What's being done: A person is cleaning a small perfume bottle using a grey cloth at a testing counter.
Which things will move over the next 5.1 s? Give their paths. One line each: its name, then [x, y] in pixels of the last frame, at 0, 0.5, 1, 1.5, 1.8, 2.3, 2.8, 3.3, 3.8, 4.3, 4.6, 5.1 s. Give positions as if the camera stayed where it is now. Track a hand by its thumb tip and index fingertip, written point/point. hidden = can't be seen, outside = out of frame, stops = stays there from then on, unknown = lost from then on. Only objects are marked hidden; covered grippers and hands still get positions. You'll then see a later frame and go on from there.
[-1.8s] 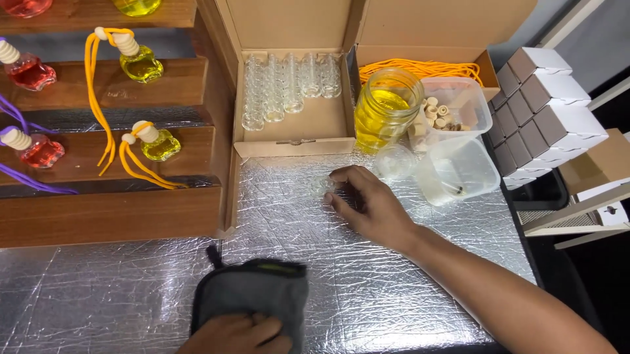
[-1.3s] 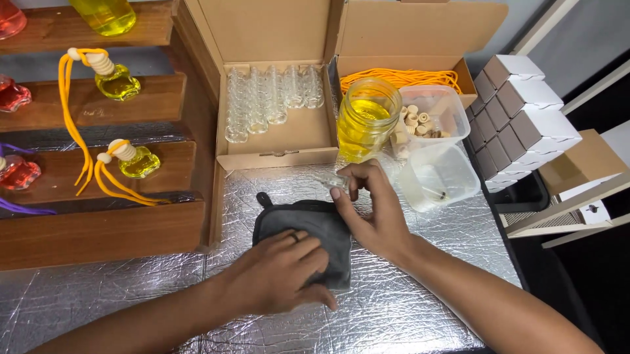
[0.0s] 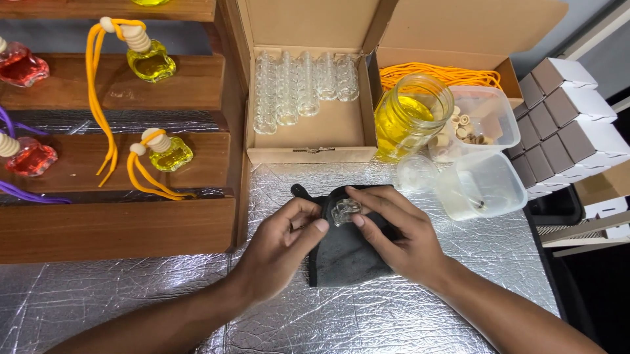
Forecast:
small clear glass perfume bottle: [344, 211] [342, 216] [338, 215] [338, 218] [336, 222] [314, 212] [334, 222] [334, 223] [335, 220] [335, 220] [336, 219] [334, 225]
dark grey cloth: [346, 244] [350, 243] [350, 245] [336, 254] stops
left hand: [325, 227]/[330, 225] [330, 235]/[339, 210] [325, 230]/[335, 220] [324, 233]/[333, 226] [329, 243]/[337, 233] [315, 229]/[328, 217] [326, 243]/[339, 236] [326, 243]/[334, 237] [326, 241]/[337, 231] [321, 235]/[335, 237] [322, 233]/[337, 230] [323, 241]/[333, 236]
right hand: [358, 221]/[350, 189] [358, 223]/[345, 201] [351, 225]/[349, 197] [355, 226]/[347, 205] [350, 238]/[350, 217] [342, 237]/[326, 211] [354, 232]/[346, 212] [354, 228]/[344, 205] [352, 240]/[350, 207] [347, 240]/[350, 215] [354, 232]/[349, 216] [350, 236]/[350, 220]

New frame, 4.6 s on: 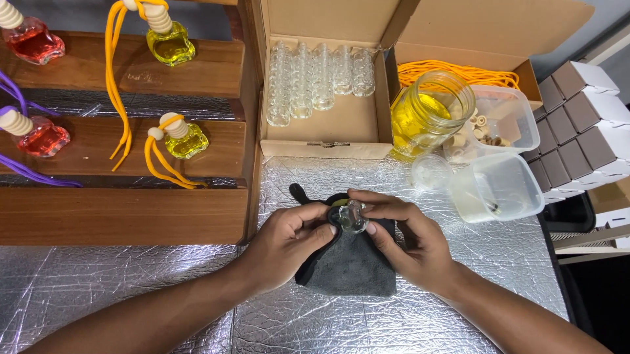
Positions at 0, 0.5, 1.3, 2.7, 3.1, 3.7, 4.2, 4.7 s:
small clear glass perfume bottle: [351, 217] [349, 223] [346, 217] [330, 207] [322, 202] [327, 202] [328, 207] [325, 210]
left hand: [336, 231]/[351, 228] [336, 238]/[347, 234] [338, 237]/[350, 230] [321, 220]/[337, 205] [319, 217]/[333, 205] [325, 219]/[340, 204] [325, 222]/[335, 202] [326, 217]/[333, 203]
right hand: [370, 231]/[367, 214] [365, 234]/[367, 219] [366, 227]/[357, 213] [347, 216]/[334, 205] [348, 214]/[334, 201] [344, 215]/[334, 199] [355, 210]/[338, 205] [340, 226]/[338, 216]

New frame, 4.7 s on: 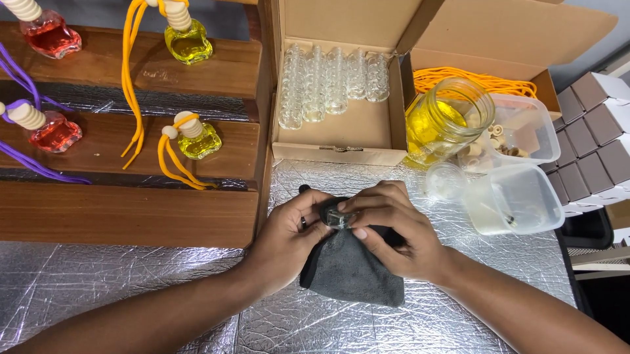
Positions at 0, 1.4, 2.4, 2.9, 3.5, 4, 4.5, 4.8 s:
left hand: [337, 224]/[345, 210] [331, 229]/[345, 211] [336, 233]/[348, 218] [335, 235]/[352, 216] [340, 234]/[355, 223] [343, 235]/[357, 224] [342, 231]/[358, 219] [343, 232]/[358, 218]
right hand: [353, 234]/[351, 224] [343, 236]/[341, 217] [367, 212]/[350, 198] [354, 231]/[349, 211] [354, 229]/[356, 211] [358, 232]/[361, 212] [361, 228]/[355, 202] [361, 228]/[355, 205]

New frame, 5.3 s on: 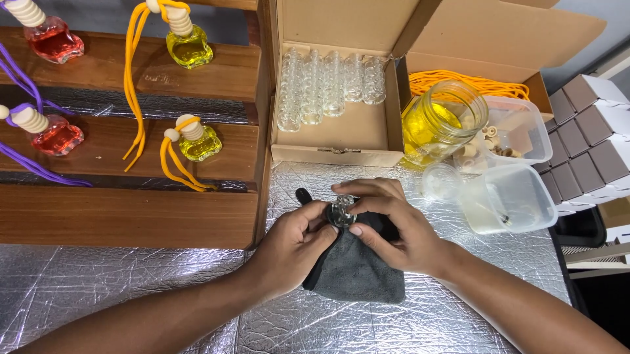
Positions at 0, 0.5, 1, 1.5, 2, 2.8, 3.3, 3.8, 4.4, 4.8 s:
left hand: [339, 229]/[352, 221] [337, 226]/[350, 219] [338, 229]/[349, 216] [337, 227]/[349, 216] [337, 232]/[348, 221] [337, 224]/[352, 211] [333, 222]/[349, 218] [331, 219]/[338, 224] [343, 237]/[345, 222] [335, 222]/[341, 217]
right hand: [351, 231]/[349, 212] [353, 226]/[344, 212] [351, 232]/[349, 206] [353, 228]/[349, 215] [350, 233]/[354, 217] [357, 233]/[370, 214] [349, 244]/[371, 226] [350, 247]/[368, 229] [348, 244]/[362, 240] [345, 236]/[356, 229]

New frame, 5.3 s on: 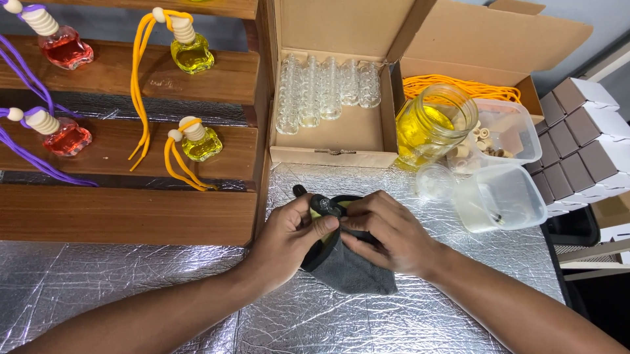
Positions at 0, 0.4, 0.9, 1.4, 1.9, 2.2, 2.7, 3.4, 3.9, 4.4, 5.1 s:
small clear glass perfume bottle: [331, 209] [330, 212] [335, 216] [345, 211] [345, 214] [345, 214] [342, 213] [340, 214] [343, 215] [345, 220] [343, 221]
left hand: [335, 224]/[338, 222] [348, 237]/[340, 219] [309, 217]/[329, 230] [341, 225]/[345, 221] [343, 230]/[342, 221] [337, 220]/[333, 231] [339, 232]/[343, 207] [338, 232]/[339, 211] [337, 227]/[343, 210] [328, 215]/[341, 218] [328, 218]/[340, 220]
right hand: [340, 239]/[350, 227] [343, 233]/[330, 204] [341, 238]/[342, 199] [345, 236]/[345, 198] [343, 244]/[344, 201] stops

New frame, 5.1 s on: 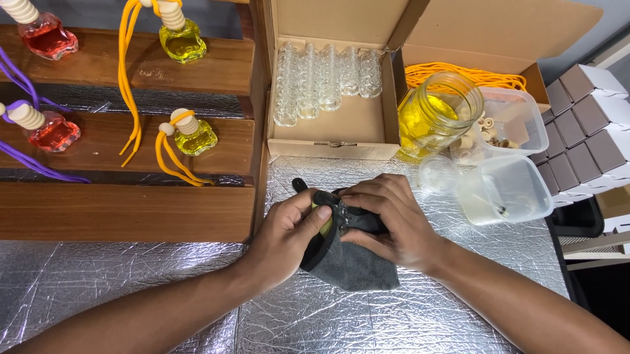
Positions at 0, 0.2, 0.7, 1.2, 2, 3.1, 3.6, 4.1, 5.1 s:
small clear glass perfume bottle: [344, 215] [343, 211] [343, 216] [340, 218] [339, 214] [345, 201] [344, 212] stops
left hand: [328, 213]/[340, 214] [339, 221]/[343, 205] [334, 221]/[345, 200] [323, 211]/[342, 200] [324, 210]/[346, 198] [344, 226]/[349, 212] [332, 209]/[347, 199] [340, 211]/[343, 206] [331, 212]/[337, 217]
right hand: [338, 233]/[345, 198] [340, 231]/[347, 199] [339, 231]/[350, 204] [338, 230]/[353, 207] [337, 228]/[354, 200] [346, 219]/[347, 182] [363, 218]/[349, 201] [361, 209]/[355, 198] [352, 218]/[353, 208]

